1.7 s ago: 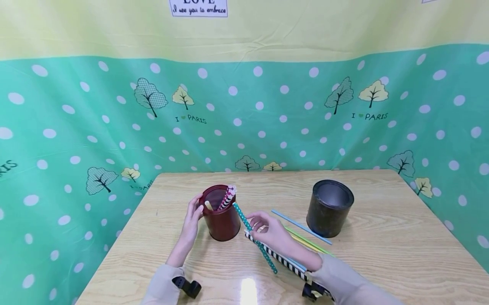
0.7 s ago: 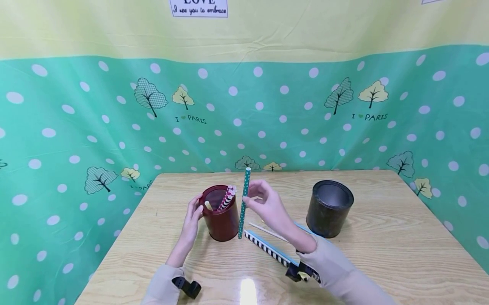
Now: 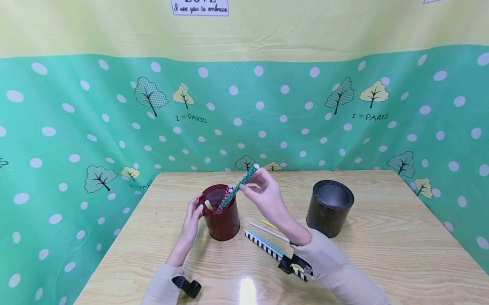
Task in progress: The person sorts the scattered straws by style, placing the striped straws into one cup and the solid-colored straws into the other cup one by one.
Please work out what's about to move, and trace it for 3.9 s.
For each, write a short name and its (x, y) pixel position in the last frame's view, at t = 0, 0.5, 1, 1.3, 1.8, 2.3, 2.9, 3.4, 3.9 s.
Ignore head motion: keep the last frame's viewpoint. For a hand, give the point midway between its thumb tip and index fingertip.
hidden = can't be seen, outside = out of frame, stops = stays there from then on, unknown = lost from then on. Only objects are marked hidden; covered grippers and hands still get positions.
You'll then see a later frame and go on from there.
green polka-dot straw: (238, 187) (233, 189) (223, 201) (220, 204) stops
right hand: (241, 184) (234, 187) (229, 187) (237, 193) (244, 215) (253, 235) (259, 248) (260, 250) (260, 253)

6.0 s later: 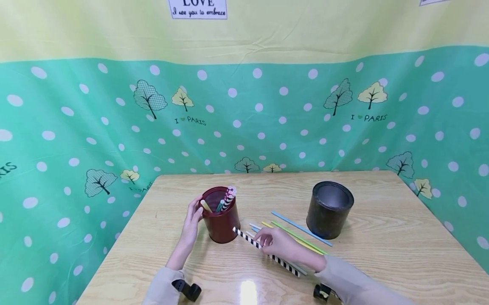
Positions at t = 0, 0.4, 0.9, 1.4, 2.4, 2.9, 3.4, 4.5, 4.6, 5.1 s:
black-and-white striped straw: (267, 252) (259, 235) (250, 211) (242, 196) (230, 188) (223, 200) stops
left hand: (197, 203) (197, 203) (197, 203) (197, 203) (197, 203) (197, 203) (197, 203) (187, 195) (189, 194) (221, 204)
right hand: (255, 248) (250, 229) (245, 205) (240, 194) (229, 186) (225, 189) (240, 194) (293, 201) (299, 201) (323, 204)

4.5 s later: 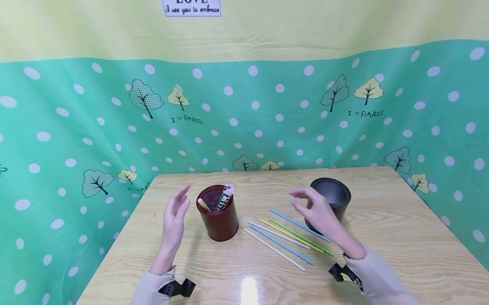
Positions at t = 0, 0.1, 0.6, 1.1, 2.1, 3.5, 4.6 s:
left hand: (183, 194) (186, 193) (217, 202) (256, 220) (268, 243) (272, 255) (271, 251)
right hand: (290, 199) (295, 198) (320, 201) (335, 203) (339, 209) stops

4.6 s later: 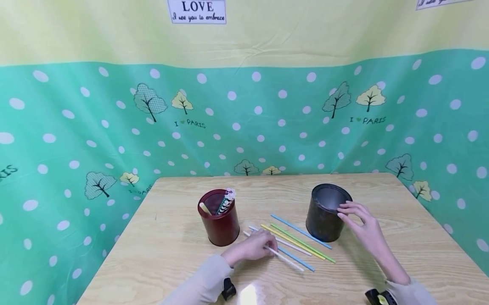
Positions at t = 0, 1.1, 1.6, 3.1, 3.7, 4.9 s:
white straw: (274, 252) (278, 209) (289, 193) (315, 188) (320, 200) (320, 200)
left hand: (272, 256) (280, 211) (287, 196) (315, 190) (303, 199) (289, 240)

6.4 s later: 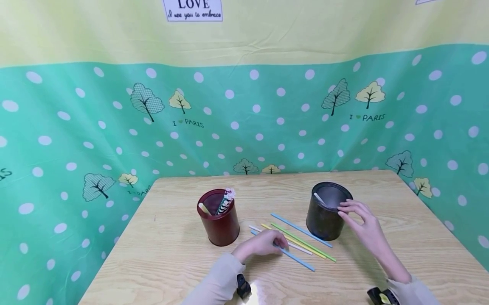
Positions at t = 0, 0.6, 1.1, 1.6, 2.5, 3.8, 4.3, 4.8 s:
blue straw: (283, 250) (281, 253) (282, 254) (284, 244) (287, 227) (292, 193) (296, 184) (307, 184)
left hand: (283, 253) (280, 256) (279, 256) (283, 248) (288, 231) (292, 196) (296, 187) (305, 185)

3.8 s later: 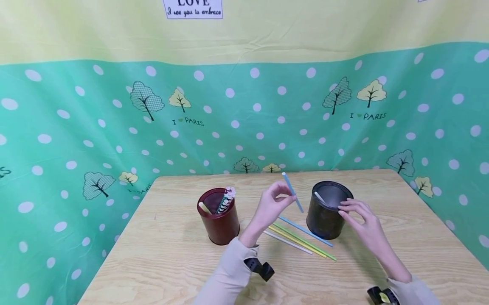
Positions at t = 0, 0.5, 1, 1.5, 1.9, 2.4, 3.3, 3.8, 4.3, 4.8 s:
blue straw: (293, 192) (296, 183) (307, 184) (313, 188) (313, 188) (319, 197) stops
left hand: (292, 196) (297, 186) (306, 184) (312, 190) (313, 190) (309, 190) (295, 212) (290, 227) (282, 235) (279, 241)

